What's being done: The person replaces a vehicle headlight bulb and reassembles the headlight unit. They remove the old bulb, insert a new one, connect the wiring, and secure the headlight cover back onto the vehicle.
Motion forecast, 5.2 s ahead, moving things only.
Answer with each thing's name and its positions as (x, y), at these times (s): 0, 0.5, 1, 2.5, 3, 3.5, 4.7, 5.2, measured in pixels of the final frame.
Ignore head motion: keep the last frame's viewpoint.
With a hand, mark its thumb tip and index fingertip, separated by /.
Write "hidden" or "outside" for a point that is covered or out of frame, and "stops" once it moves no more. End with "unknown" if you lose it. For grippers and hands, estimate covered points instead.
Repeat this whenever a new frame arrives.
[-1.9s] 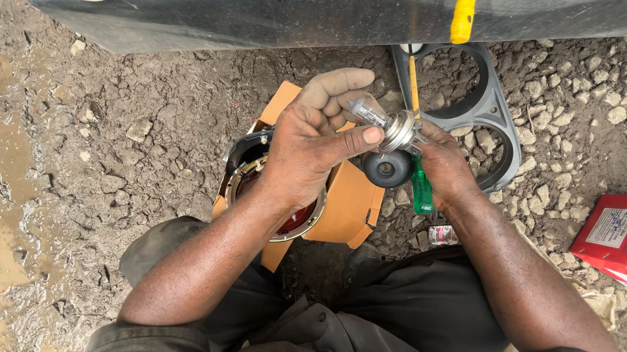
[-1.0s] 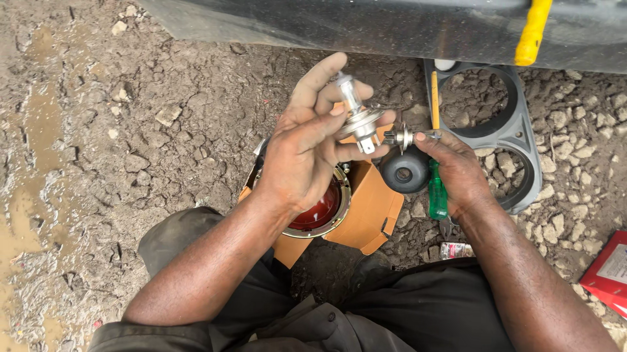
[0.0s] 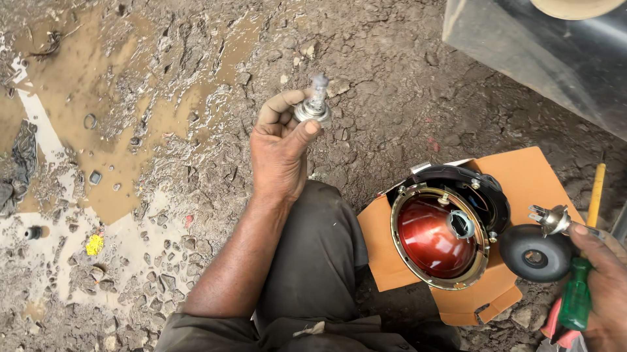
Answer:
halogen bulb with clear glass: (315, 103) (314, 110) (320, 112) hidden hidden hidden (420, 189) (400, 185)
black rubber cap: (535, 254) (532, 255) (529, 254) (545, 265) (566, 278) (574, 285) (537, 313) (533, 309)
green-handled screwdriver with yellow shaft: (586, 249) (577, 247) (577, 247) (569, 253) (594, 257) (603, 289) (552, 319) (552, 319)
left hand: (313, 123)/(297, 95) (326, 130)/(302, 103) (300, 117)/(310, 104) outside unknown
right hand: (578, 229)/(561, 228) (572, 231)/(553, 227) (573, 230)/(553, 224) (568, 233)/(551, 224) (590, 244)/(568, 235) (598, 263)/(590, 251) (529, 320)/(546, 320) (482, 258)/(480, 232)

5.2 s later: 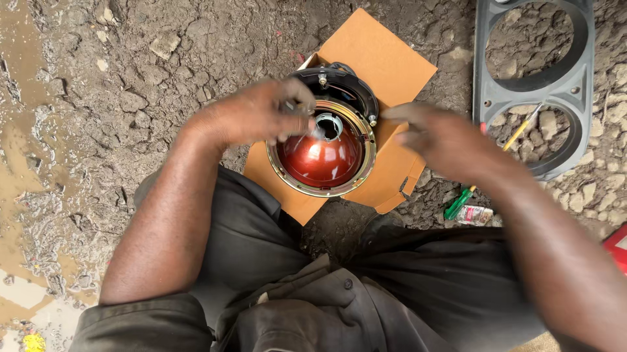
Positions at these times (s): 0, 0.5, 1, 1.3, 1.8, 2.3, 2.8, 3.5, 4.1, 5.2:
halogen bulb with clear glass: (292, 108) (309, 174) hidden hidden hidden (293, 134) hidden hidden hidden hidden
black rubber cap: (480, 160) (464, 163) stops
round red headlight unit with metal rim: (321, 149) (326, 153) (322, 151) (323, 151) (323, 153) (324, 150) (323, 153) (328, 170) (333, 142) (326, 144)
thin wire retaining clip: hidden hidden hidden hidden hidden hidden hidden (328, 177) (328, 177) (338, 137)
left hand: (316, 130)/(313, 111) (307, 196)/(330, 144) (299, 197)/(329, 144) (305, 190)/(328, 143) (319, 190)/(327, 137) (311, 130)/(308, 117) (294, 119)/(287, 119) (296, 130)/(298, 127) (305, 104)/(307, 99) (301, 89)/(302, 92)
right hand: (403, 138)/(395, 114) (345, 148)/(334, 118) (340, 147)/(333, 117) (339, 144)/(329, 118) (341, 140)/(333, 130) (337, 139)/(333, 130) (329, 161)/(339, 135) (334, 195)/(337, 170) (343, 172)/(341, 133) (348, 148)/(343, 136)

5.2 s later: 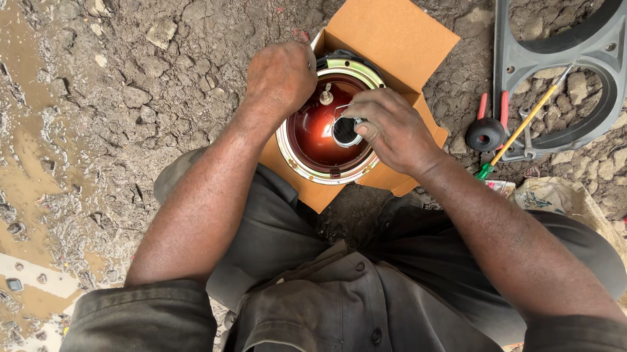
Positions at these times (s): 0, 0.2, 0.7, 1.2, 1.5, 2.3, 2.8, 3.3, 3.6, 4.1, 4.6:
halogen bulb with clear glass: hidden hidden (301, 78) (348, 126) (344, 132) (328, 125) (333, 127) (333, 127) (333, 124) stops
round red headlight unit with metal rim: (333, 122) (335, 114) (377, 122) stops
thin wire retaining clip: (345, 113) (355, 105) (412, 73) (432, 73) (434, 72) (437, 67) (432, 72) (420, 78) (414, 80) stops
left hand: (303, 63)/(304, 66) (304, 56)/(306, 58) (321, 67)/(312, 63) (350, 141)/(349, 115) (342, 150)/(341, 124) (337, 143)/(319, 112) (329, 140)/(334, 120) (312, 142)/(334, 119) (335, 141)/(329, 114) (333, 136)/(331, 115) (330, 134)/(331, 110)
right hand: (356, 126)/(350, 113) (367, 102)/(366, 103) (412, 61)/(403, 78) (444, 60)/(431, 75) (448, 57)/(431, 71) (453, 52)/(438, 64) (448, 54)/(434, 66) (436, 61)/(423, 74) (429, 65)/(420, 74) (425, 66)/(417, 74) (419, 67)/(412, 77)

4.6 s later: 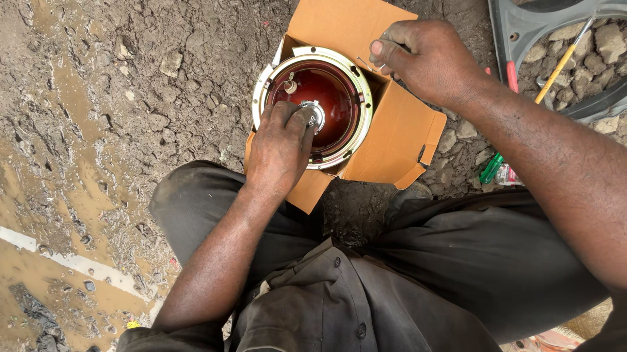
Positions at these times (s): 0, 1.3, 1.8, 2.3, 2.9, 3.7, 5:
halogen bulb with clear glass: (312, 116) (346, 101) stops
thin wire retaining clip: (374, 62) (292, 3) hidden hidden (274, 2) (282, 12) (303, 43)
left hand: (312, 129)/(307, 107) (289, 25)/(287, 22) (261, 23)/(269, 31) (276, 16)/(279, 23) (269, 3)/(271, 7) (278, 7)/(279, 6) (306, 53)/(306, 59)

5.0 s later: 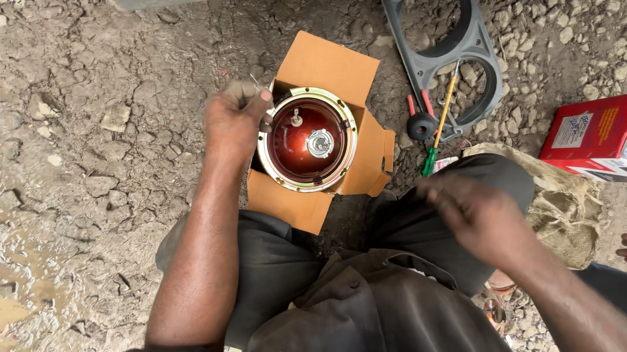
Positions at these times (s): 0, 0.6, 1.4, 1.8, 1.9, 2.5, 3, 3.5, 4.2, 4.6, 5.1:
thin wire retaining clip: (261, 88) (298, 111) (309, 113) (304, 114) (303, 114) (304, 124) (305, 128) (308, 130) (307, 131) (313, 131) (315, 130)
left hand: (265, 95)/(265, 101) (286, 123)/(288, 122) (297, 133)/(300, 128) (297, 131)/(296, 127) (297, 127)/(296, 121) (292, 128)/(292, 110) (301, 136)/(296, 111) (305, 145)/(300, 108) (305, 143)/(301, 113) (312, 143)/(308, 109) (307, 143)/(302, 125)
right hand: (433, 209)/(421, 193) (312, 111)/(304, 93) (323, 129)/(316, 121) (320, 128)/(315, 119) (319, 126)/(314, 118) (328, 128)/(325, 129) (327, 143)/(330, 143) (326, 145)/(333, 136) (328, 144)/(332, 134) (318, 156)/(334, 132) (328, 151)/(340, 129)

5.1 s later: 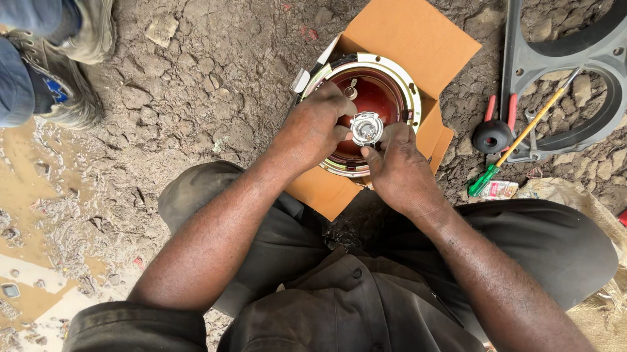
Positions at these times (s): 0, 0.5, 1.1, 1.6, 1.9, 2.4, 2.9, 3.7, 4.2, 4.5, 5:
black rubber cap: (491, 137) (491, 137) (491, 137) (491, 137) (491, 137) (491, 137) (494, 154) (499, 128) (512, 169) stops
thin wire retaining clip: (365, 134) (363, 136) (356, 138) (351, 137) (352, 136) (353, 129) (353, 129) (353, 129) (353, 129) (353, 129) hidden
dusty grey rubber boot: hidden hidden hidden hidden hidden hidden hidden outside hidden (339, 67) (337, 120)
left hand: (348, 134)/(351, 114) (353, 140)/(355, 123) (347, 142)/(346, 127) (350, 146)/(349, 120) (351, 144)/(349, 124) (343, 144)/(348, 120) (337, 133)/(344, 116) outside outside (340, 100)/(326, 59) (339, 149)/(334, 94)
right hand: (366, 153)/(389, 135) (370, 154)/(390, 140) (362, 162)/(388, 132) (367, 163)/(373, 115) (371, 156)/(376, 119) (361, 160)/(372, 114) (489, 157)/(497, 129) (489, 131)/(512, 106) (505, 105)/(514, 68) (419, 98)/(424, 59) (349, 125)/(359, 93)

